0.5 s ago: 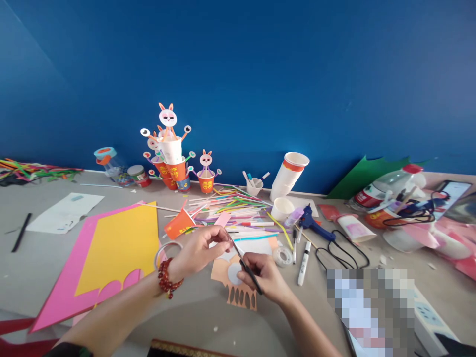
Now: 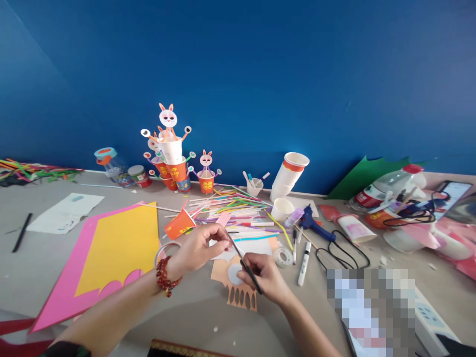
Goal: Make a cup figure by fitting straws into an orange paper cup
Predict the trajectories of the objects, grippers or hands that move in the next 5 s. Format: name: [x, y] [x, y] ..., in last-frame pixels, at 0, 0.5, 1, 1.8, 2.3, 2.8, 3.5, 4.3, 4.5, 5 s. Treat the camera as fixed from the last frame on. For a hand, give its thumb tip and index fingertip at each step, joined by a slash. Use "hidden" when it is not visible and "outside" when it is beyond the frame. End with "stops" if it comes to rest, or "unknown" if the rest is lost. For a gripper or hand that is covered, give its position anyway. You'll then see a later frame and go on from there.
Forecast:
black-handled scissors: [245, 265] [244, 265] [244, 265] [244, 265] [250, 258] [266, 257] [282, 293] [291, 325] stops
white and purple glue stick: [295, 215] [295, 215] [295, 215] [295, 215] [295, 215] [295, 215] [295, 215] [295, 215] [298, 218] [247, 259]
tiny pink paper circle: [227, 237] [226, 237] [226, 237] [224, 235] [230, 243] [228, 251] [234, 264] hidden hidden hidden
left hand: [228, 242]/[228, 247] [227, 240]/[227, 245] [227, 239]/[226, 243] [227, 236]/[225, 241] [229, 242]/[229, 248] [229, 250]/[227, 254] [236, 261]/[231, 262] [242, 275]/[237, 276] [240, 272]/[235, 273] [231, 276]/[232, 278]
right hand: [235, 272]/[255, 275] [235, 273]/[255, 275] [234, 272]/[256, 275] [235, 269]/[254, 274] [240, 263]/[242, 264] [261, 260]/[274, 263] [288, 292]/[290, 290] [297, 228]/[305, 223] [292, 218]/[298, 218] [244, 259]/[243, 258]

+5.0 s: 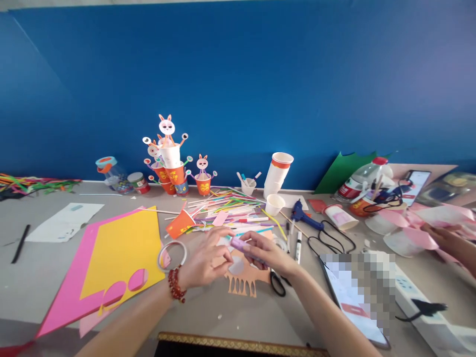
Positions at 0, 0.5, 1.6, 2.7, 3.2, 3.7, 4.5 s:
white and purple glue stick: [244, 246] [237, 251] [250, 241] [248, 236] [249, 237] [238, 235] [241, 239]
purple glue stick cap: [236, 243] hidden hidden hidden hidden [209, 227] [209, 227]
left hand: [231, 262]/[232, 263] [228, 265]/[231, 269] [200, 247]/[206, 248] [204, 246]/[203, 247] [236, 241]/[235, 244] [235, 236]/[233, 239] [240, 247]/[239, 250]
right hand: [241, 245]/[241, 246] [233, 248]/[233, 228] [249, 242]/[248, 233] [249, 237]/[244, 229] [252, 236]/[246, 229] [247, 242]/[243, 234] [242, 248]/[244, 245]

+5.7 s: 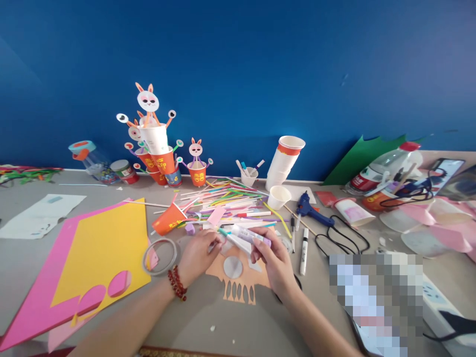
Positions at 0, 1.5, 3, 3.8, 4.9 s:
white and purple glue stick: [251, 237] [239, 243] [243, 239] [243, 240] [240, 248]
left hand: [221, 244]/[222, 249] [215, 248]/[223, 230] [217, 254]/[226, 231] [216, 250]/[225, 231] [218, 239]/[220, 239]
right hand: [255, 237]/[250, 234] [243, 247]/[239, 236] [247, 247]/[241, 231] [245, 247]/[240, 231] [242, 254]/[237, 237]

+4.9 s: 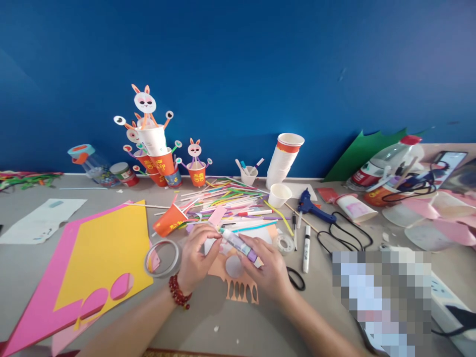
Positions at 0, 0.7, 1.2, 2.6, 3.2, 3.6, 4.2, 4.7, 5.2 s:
white and purple glue stick: [242, 247] [251, 236] [254, 231] [245, 239] [245, 239] [245, 239] [244, 242] [244, 241] [242, 244]
tiny pink paper circle: [221, 237] [227, 245] [231, 261] hidden hidden hidden hidden hidden hidden
left hand: [219, 239]/[222, 239] [222, 246]/[224, 248] [230, 266]/[235, 267] [230, 268]/[232, 270] [229, 268]/[231, 269] [223, 280]/[235, 265] [221, 251]/[221, 252] [218, 254]/[219, 256] [219, 233]/[223, 236]
right hand: [244, 253]/[239, 237] [249, 240]/[246, 225] [251, 236]/[249, 254] [242, 243]/[247, 258] [241, 243]/[246, 258] [241, 243]/[245, 258] [242, 244]/[244, 258] [242, 244]/[244, 257] [240, 250]/[245, 258]

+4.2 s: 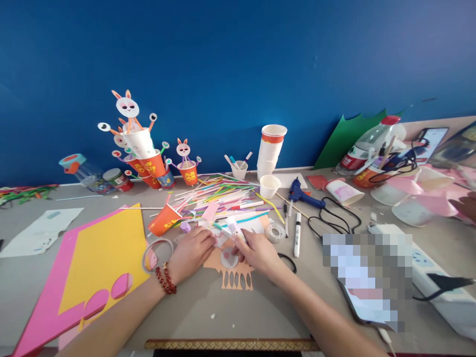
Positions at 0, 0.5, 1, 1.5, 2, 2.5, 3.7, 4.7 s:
white and purple glue stick: [237, 233] [236, 232] [234, 235] [229, 244] [230, 243] [233, 241] stops
left hand: [215, 244]/[216, 245] [213, 247]/[214, 249] [211, 226]/[215, 229] [208, 236]/[215, 233] [208, 244]/[217, 232] [210, 248]/[219, 229] stops
right hand: [234, 234]/[237, 248] [234, 235]/[237, 247] [232, 241]/[238, 248] [226, 252]/[235, 257] [227, 251]/[234, 252] [230, 247]/[237, 250] stops

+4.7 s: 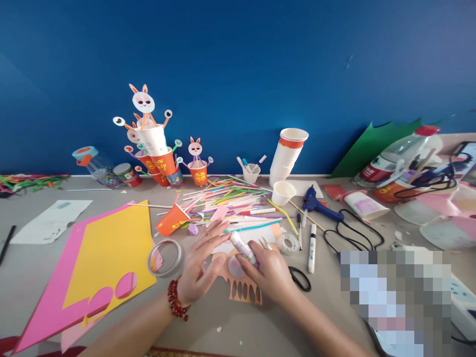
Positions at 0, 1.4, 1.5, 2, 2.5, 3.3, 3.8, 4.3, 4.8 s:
white and purple glue stick: [243, 248] [252, 238] [253, 233] [246, 238] stops
tiny pink paper circle: [229, 235] [225, 238] [227, 241] [240, 262] hidden hidden hidden [243, 264] [243, 264]
left hand: [221, 257]/[232, 235] [220, 241]/[224, 243] [222, 243]/[226, 245] [239, 269]/[240, 268] [240, 267]/[238, 269] [241, 267]/[240, 269] [241, 267]/[240, 267] [239, 303]/[250, 294] [234, 278]/[244, 266]
right hand: [240, 254]/[249, 262] [245, 244]/[254, 255] [247, 241]/[253, 248] [246, 248]/[252, 253] stops

